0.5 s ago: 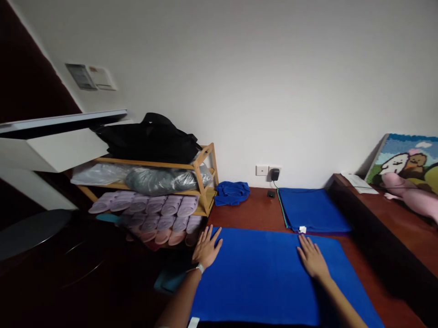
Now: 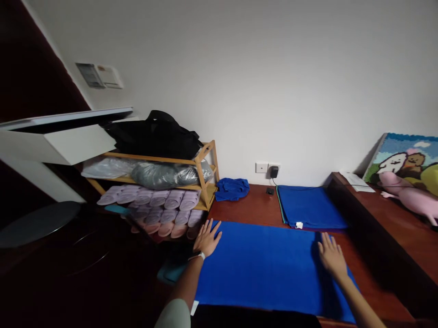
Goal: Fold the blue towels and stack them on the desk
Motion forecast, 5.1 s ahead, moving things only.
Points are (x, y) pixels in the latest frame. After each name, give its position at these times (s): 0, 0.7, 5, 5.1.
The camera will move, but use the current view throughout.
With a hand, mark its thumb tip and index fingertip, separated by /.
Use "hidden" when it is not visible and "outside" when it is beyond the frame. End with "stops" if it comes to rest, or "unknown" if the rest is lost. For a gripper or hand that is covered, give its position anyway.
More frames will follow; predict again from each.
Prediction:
blue towel: (267, 268) (267, 268) (222, 271) (219, 275)
left hand: (220, 232)/(220, 221) (219, 231)/(219, 220) (174, 292)/(173, 297) (169, 291)/(168, 294)
right hand: (316, 245)/(320, 235) (319, 266)/(322, 252) (228, 219)/(226, 219) (237, 219)/(236, 217)

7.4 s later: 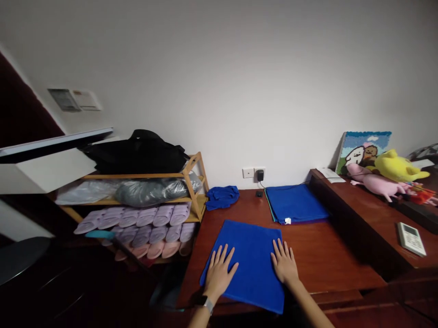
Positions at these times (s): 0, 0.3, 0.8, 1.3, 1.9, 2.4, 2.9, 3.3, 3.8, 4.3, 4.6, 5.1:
blue towel: (248, 262) (244, 263) (239, 265) stops
left hand: (236, 264)/(234, 248) (232, 274)/(226, 258) (265, 238)/(265, 228) (259, 235)/(261, 226) (222, 239)/(218, 229) (268, 248)/(265, 236) (228, 258)/(223, 245) (230, 254)/(223, 242) (244, 266)/(239, 251) (224, 271)/(218, 254) (223, 273)/(218, 255) (259, 242)/(256, 230)
right hand: (272, 254)/(274, 241) (268, 241)/(268, 230) (267, 237)/(269, 227) (265, 237)/(265, 227) (266, 239)/(270, 229) (268, 242)/(270, 231) (268, 245)/(271, 233) (272, 267)/(275, 252) (273, 264)/(275, 250) (272, 259)/(274, 246) (267, 238)/(269, 228) (266, 237)/(268, 227)

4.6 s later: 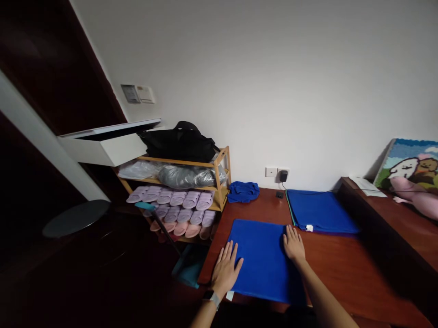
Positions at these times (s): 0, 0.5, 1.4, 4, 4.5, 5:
blue towel: (262, 258) (262, 258) (262, 258) (262, 258) (257, 272) (249, 295)
stack of folded towels: (320, 211) (320, 211) (320, 211) (323, 231) (324, 246) (324, 246)
left hand: (241, 260)/(237, 243) (278, 240)/(275, 228) (240, 224)/(243, 219) unknown
right hand: (285, 238)/(288, 228) (285, 237)/(287, 228) (288, 268)/(290, 253) (288, 254)/(293, 242) unknown

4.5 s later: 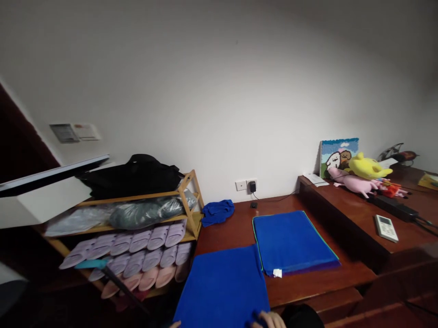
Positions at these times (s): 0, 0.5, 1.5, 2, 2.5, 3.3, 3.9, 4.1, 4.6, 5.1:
blue towel: (227, 289) (220, 315) (287, 197) (290, 237) (288, 240) (289, 222) (289, 209) stops
stack of folded towels: (292, 241) (292, 241) (292, 241) (292, 241) (292, 241) (287, 225) (289, 213) stops
blue towel: (218, 212) (218, 212) (218, 212) (218, 212) (218, 212) (218, 212) (218, 212) (218, 212) (218, 212) (236, 256)

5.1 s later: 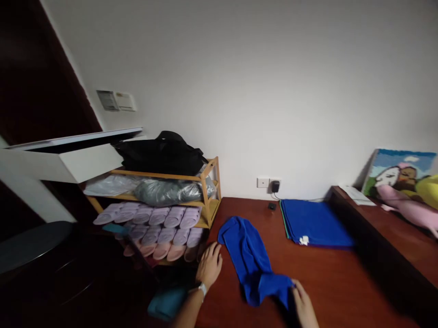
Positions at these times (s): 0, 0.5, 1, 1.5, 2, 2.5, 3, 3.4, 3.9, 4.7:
blue towel: (250, 260) (265, 276) (281, 307) outside outside outside outside outside outside outside
left hand: (217, 254)/(220, 245) (264, 320)/(264, 294) (233, 320)/(239, 315) (217, 264)/(217, 261) (227, 238)/(226, 240) outside outside outside outside/(320, 279) (234, 307)/(232, 299)
right hand: (291, 286)/(282, 284) outside/(286, 311) (373, 305)/(358, 294) outside outside outside outside outside/(421, 302) outside outside

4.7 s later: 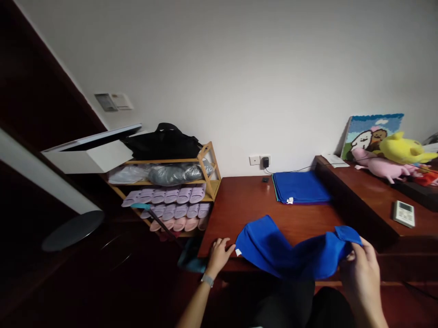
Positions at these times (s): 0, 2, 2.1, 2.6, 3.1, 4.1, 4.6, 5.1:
blue towel: (296, 255) (269, 230) (268, 230) (270, 237) stops
left hand: (232, 243)/(231, 240) (214, 237)/(212, 237) (213, 239)/(211, 238) (208, 236)/(211, 235) (217, 205)/(219, 207) (228, 213)/(225, 205) unknown
right hand: (350, 239)/(347, 236) (337, 249)/(343, 256) (340, 250)/(344, 257) (340, 242)/(341, 240) (311, 219)/(312, 213) (264, 213)/(266, 206) (312, 214)/(313, 209) (276, 210)/(277, 204)

